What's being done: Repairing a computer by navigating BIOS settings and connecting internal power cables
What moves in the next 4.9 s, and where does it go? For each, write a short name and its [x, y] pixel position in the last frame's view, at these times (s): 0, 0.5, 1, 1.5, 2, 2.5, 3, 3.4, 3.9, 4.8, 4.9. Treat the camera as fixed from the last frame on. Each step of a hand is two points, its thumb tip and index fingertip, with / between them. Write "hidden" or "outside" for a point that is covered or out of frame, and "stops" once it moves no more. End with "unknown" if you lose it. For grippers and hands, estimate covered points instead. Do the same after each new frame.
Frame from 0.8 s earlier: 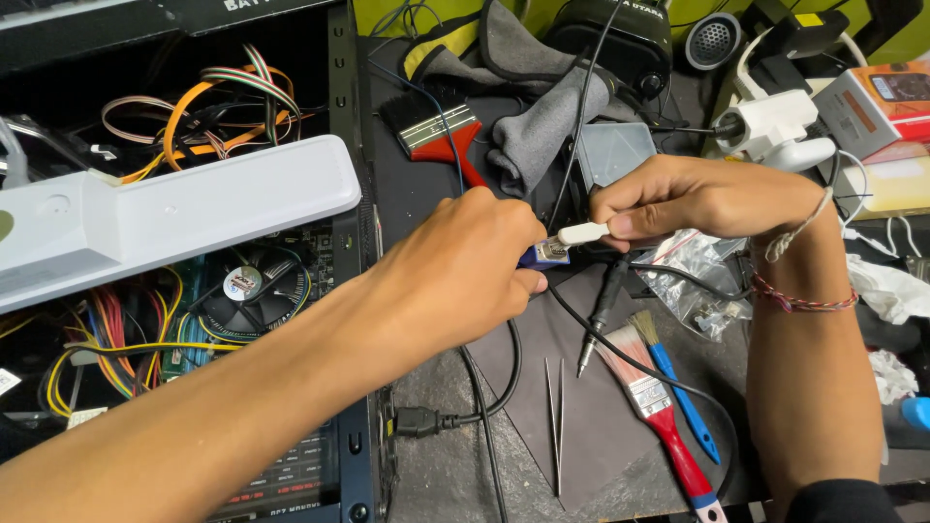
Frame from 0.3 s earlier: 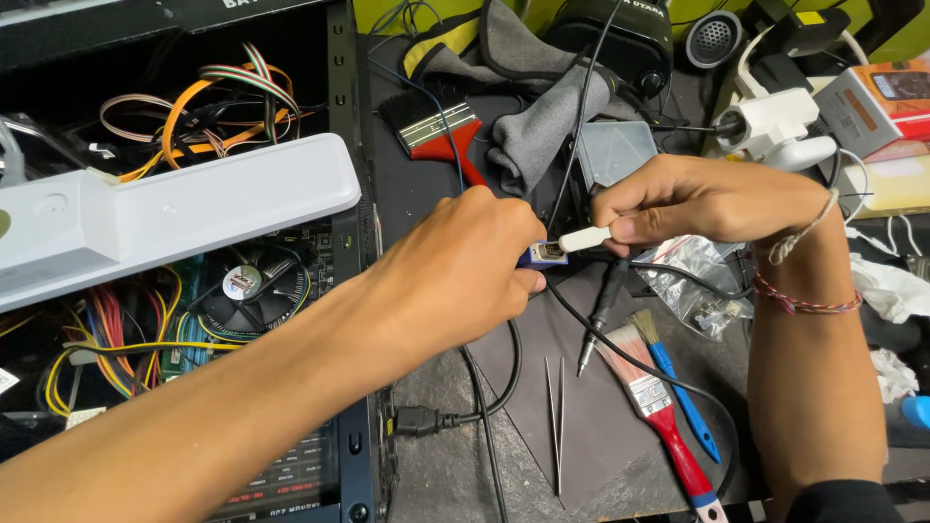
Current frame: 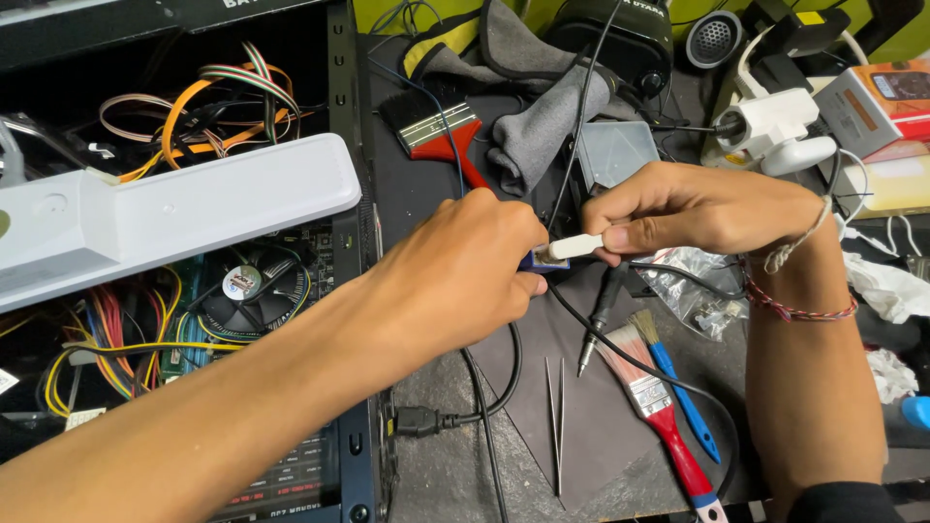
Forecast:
small white cleaning brush: [580, 245] [577, 286] [578, 242] [577, 243] [574, 245] [573, 245] [575, 245] [588, 239] [581, 245] [601, 230] [588, 236]
left hand: [532, 285]/[522, 275] [532, 282]/[503, 282] [538, 285]/[522, 272] [536, 286]/[518, 274] [534, 286]/[513, 276] [534, 286]/[510, 275] [534, 286]/[512, 274] [532, 285]/[502, 278] [538, 283]/[520, 273] [533, 286]/[504, 275] [533, 286]/[510, 272]
right hand: [603, 242]/[632, 271] [597, 272]/[627, 297] [600, 237]/[623, 266] [598, 238]/[624, 265] [595, 240]/[621, 267] [594, 241]/[621, 267] [595, 242]/[623, 267] [608, 234]/[642, 256] [605, 238]/[630, 271] [627, 225]/[653, 258] [614, 229]/[642, 259]

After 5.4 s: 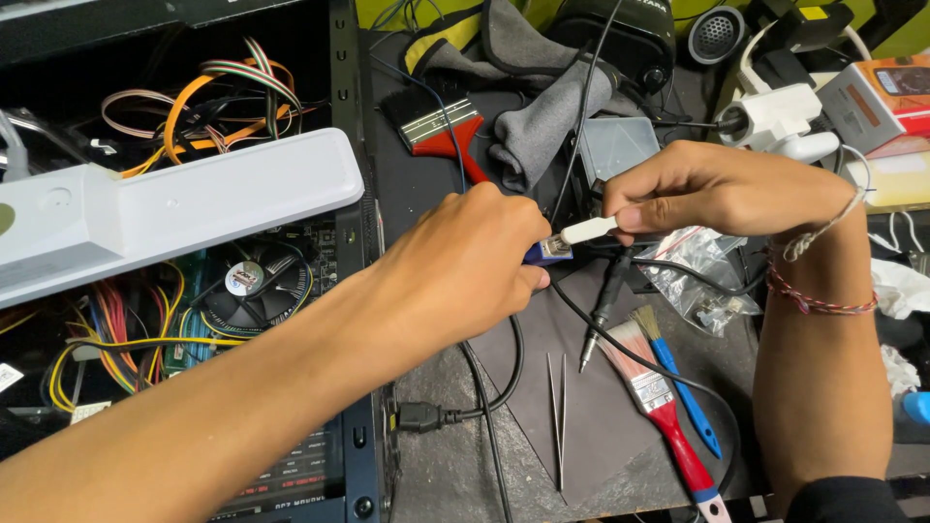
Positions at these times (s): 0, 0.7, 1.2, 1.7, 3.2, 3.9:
small white cleaning brush: [593, 228] [590, 218] [602, 238] [583, 246] [599, 229] [587, 243]
right hand: [620, 221]/[646, 249] [623, 215]/[655, 235] [626, 232]/[648, 263] [604, 239]/[626, 266] [627, 222]/[653, 248] [612, 235]/[630, 266]

